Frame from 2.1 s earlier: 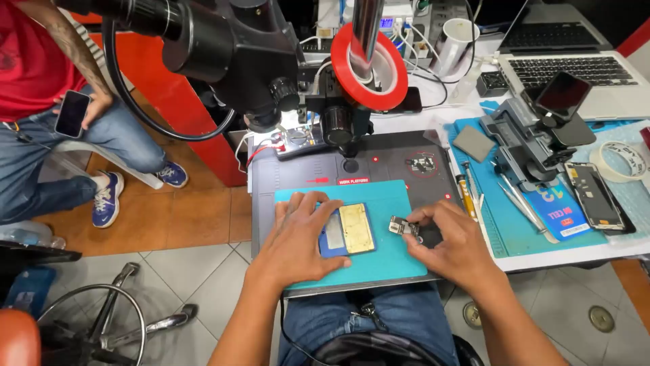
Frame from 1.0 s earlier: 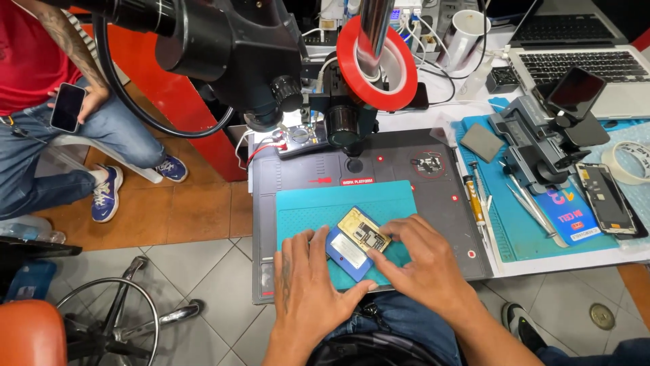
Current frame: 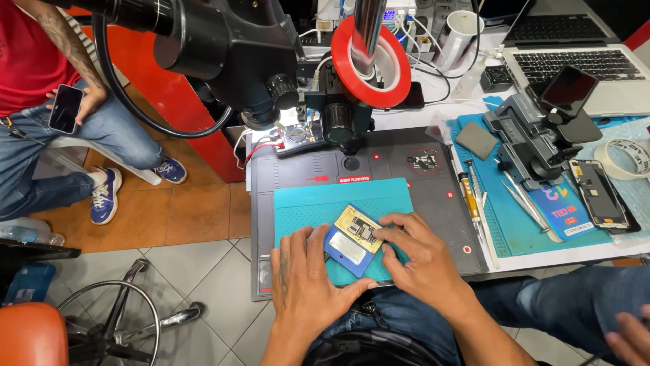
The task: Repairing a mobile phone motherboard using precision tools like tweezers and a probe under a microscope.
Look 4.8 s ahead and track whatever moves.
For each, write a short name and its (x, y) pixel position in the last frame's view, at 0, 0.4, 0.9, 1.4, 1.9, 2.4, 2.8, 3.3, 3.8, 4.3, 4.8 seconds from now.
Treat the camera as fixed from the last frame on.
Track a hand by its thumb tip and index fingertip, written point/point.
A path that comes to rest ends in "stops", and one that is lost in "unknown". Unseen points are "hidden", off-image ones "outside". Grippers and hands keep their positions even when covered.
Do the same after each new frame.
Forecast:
blue mini heating platform with gold plate: (354, 240) (355, 240) (354, 240) (355, 240) (355, 241) (354, 240) (353, 239) (350, 243) (350, 243) (351, 241) (339, 231)
left hand: (377, 282)/(325, 229) (375, 281)/(332, 224) (383, 277)/(357, 222) (375, 275)/(356, 222) (372, 276)/(355, 222) (373, 276)/(357, 226) (376, 275)/(354, 223) (288, 286)/(290, 265) (344, 283)/(314, 230) (358, 282)/(336, 216) (343, 267)/(321, 208)
right hand: (386, 245)/(379, 234) (382, 246)/(374, 227) (382, 247)/(373, 229) (381, 240)/(373, 230) (376, 240)/(373, 229) (378, 243)/(374, 234) (380, 241)/(372, 239) (384, 249)/(377, 232) (384, 249)/(382, 228) (390, 240)/(390, 222) (432, 220)/(433, 196)

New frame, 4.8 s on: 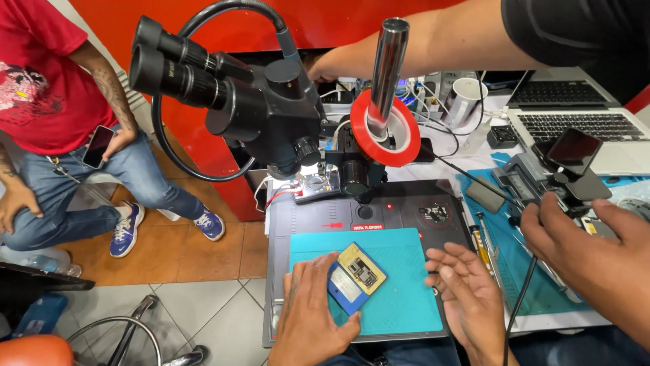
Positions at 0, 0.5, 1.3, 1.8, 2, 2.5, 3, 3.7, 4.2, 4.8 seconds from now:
small phone motherboard: (364, 271) (364, 271) (364, 271) (365, 272) (364, 273) (365, 268) (365, 265) (402, 278) stops
slim metal tweezers: (497, 258) (497, 258) (497, 258) (497, 258) (497, 258) (497, 258) (497, 258) (497, 258) (495, 268) (462, 337)
left hand: (357, 314)/(337, 253) (359, 313)/(352, 267) (379, 296)/(361, 259) (377, 297)/(360, 259) (378, 297)/(360, 260) (379, 299)/(354, 268) (369, 299)/(355, 261) (370, 312)/(353, 263) (375, 318)/(353, 260) (367, 317)/(350, 263)
right hand: (445, 271)/(446, 247) (462, 273)/(463, 249) (397, 305)/(393, 283) (380, 285)/(378, 275) (379, 283)/(378, 276) (383, 282)/(376, 278) (373, 276)/(371, 267) (488, 275)/(496, 258) (505, 279)/(502, 263) outside/(460, 357)

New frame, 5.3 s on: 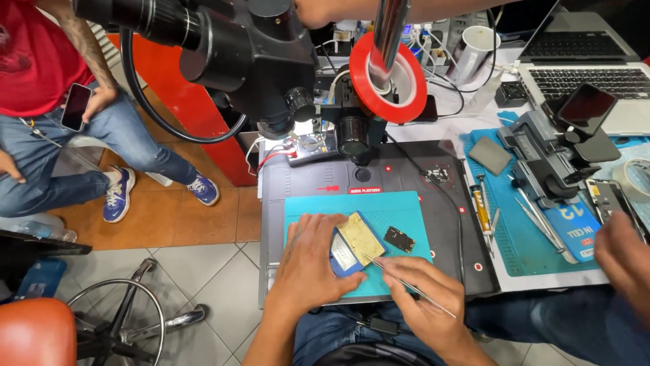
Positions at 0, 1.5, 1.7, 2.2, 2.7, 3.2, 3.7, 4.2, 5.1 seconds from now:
slim metal tweezers: (414, 289) (393, 301) (396, 296) (401, 290) (401, 292) (401, 284) (399, 288) (401, 287) (422, 303)
left hand: (362, 276)/(345, 225) (360, 276)/(343, 226) (361, 277)/(342, 225) (360, 274)/(344, 224) (360, 276)/(343, 224) (361, 275)/(344, 223) (361, 275)/(343, 225) (365, 279)/(344, 224) (310, 267)/(284, 230)
right hand: (387, 277)/(383, 266) (373, 279)/(374, 275) (375, 278)/(379, 276) (374, 278)/(378, 273) (376, 277)/(380, 276) (375, 274)/(380, 273) (374, 275)/(379, 273) (379, 280)/(382, 275) (397, 286)/(406, 287)

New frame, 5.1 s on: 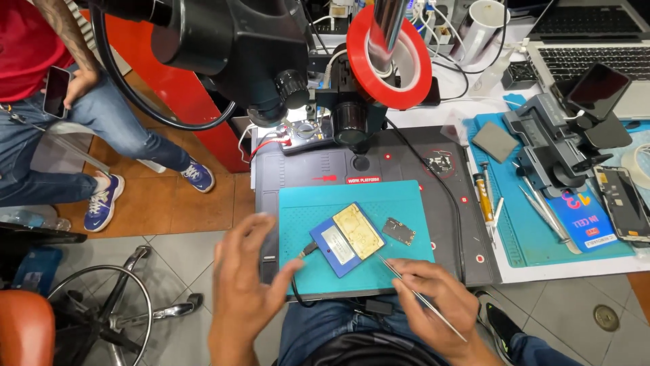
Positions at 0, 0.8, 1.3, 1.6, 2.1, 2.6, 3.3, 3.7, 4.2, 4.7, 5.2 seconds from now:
slim metal tweezers: (422, 299) (399, 281) (398, 282) (399, 279) (521, 285) (512, 217) (517, 228) stops
desk drawer: hidden hidden hidden hidden hidden hidden (615, 275) (649, 288) outside stops
left hand: (305, 263)/(277, 225) (363, 268)/(331, 215) (363, 269)/(331, 216) (364, 270)/(331, 216) (350, 273)/(335, 214) (357, 276)/(335, 212) (355, 273)/(334, 210) (353, 271)/(333, 209) (352, 270)/(331, 209) stops
right hand: (397, 283)/(406, 284) (375, 271)/(379, 267) (375, 271)/(379, 268) (376, 270)/(381, 269) (483, 264)/(499, 257) (515, 240)/(523, 225) (627, 270)/(587, 278) (634, 285)/(601, 253) outside (644, 267)/outside (639, 299)/outside

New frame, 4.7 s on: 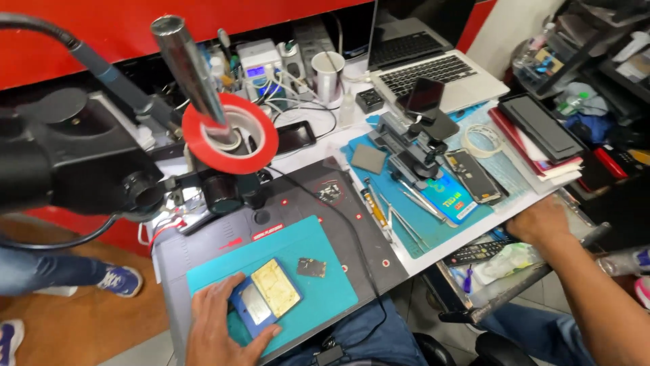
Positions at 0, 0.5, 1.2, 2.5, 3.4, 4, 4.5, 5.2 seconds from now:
plastic bag of cotton swabs: (505, 263) (505, 263) hidden (323, 333) (328, 342) (312, 343) (317, 348) (320, 349)
left hand: (278, 326)/(241, 275) (277, 326)/(241, 274) (313, 354)/(266, 290) (308, 339)/(319, 313) (348, 345)/(339, 312) (327, 334)/(329, 311) (310, 342)/(314, 324) (336, 353)/(336, 319)
right hand: (512, 216)/(523, 182) (515, 243)/(533, 245) unknown

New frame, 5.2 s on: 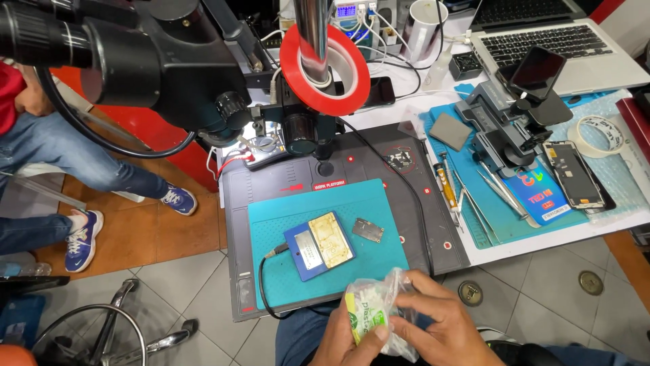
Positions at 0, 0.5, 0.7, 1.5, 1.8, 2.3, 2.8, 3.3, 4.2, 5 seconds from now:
plastic bag of cotton swabs: (378, 313) (384, 309) (399, 302) (495, 196) stops
white cotton swab: hidden hidden hidden (572, 154) (491, 68) (470, 51) (400, 290) (361, 278) (362, 275) hidden
small translucent dropper bottle: (437, 72) (437, 72) (437, 72) (437, 72) (437, 72) (440, 70) (333, 304) (309, 298) (308, 294) (262, 206)
left hand: (384, 320)/(385, 289) (391, 320)/(389, 283) (404, 327)/(388, 275) (286, 276)/(269, 263) (286, 266)/(263, 248) (275, 271)/(251, 249) (348, 319)/(332, 280) (309, 304)/(306, 279) (307, 302)/(304, 274) (265, 218)/(248, 193)
right hand: (388, 318)/(384, 299) (405, 309)/(401, 298) (423, 302)/(428, 299) (595, 131)/(588, 136) (484, 78)/(493, 60) (455, 51)/(461, 55) (366, 289)/(362, 274) (363, 285)/(345, 267) (359, 282)/(346, 264) (344, 244)/(331, 243)

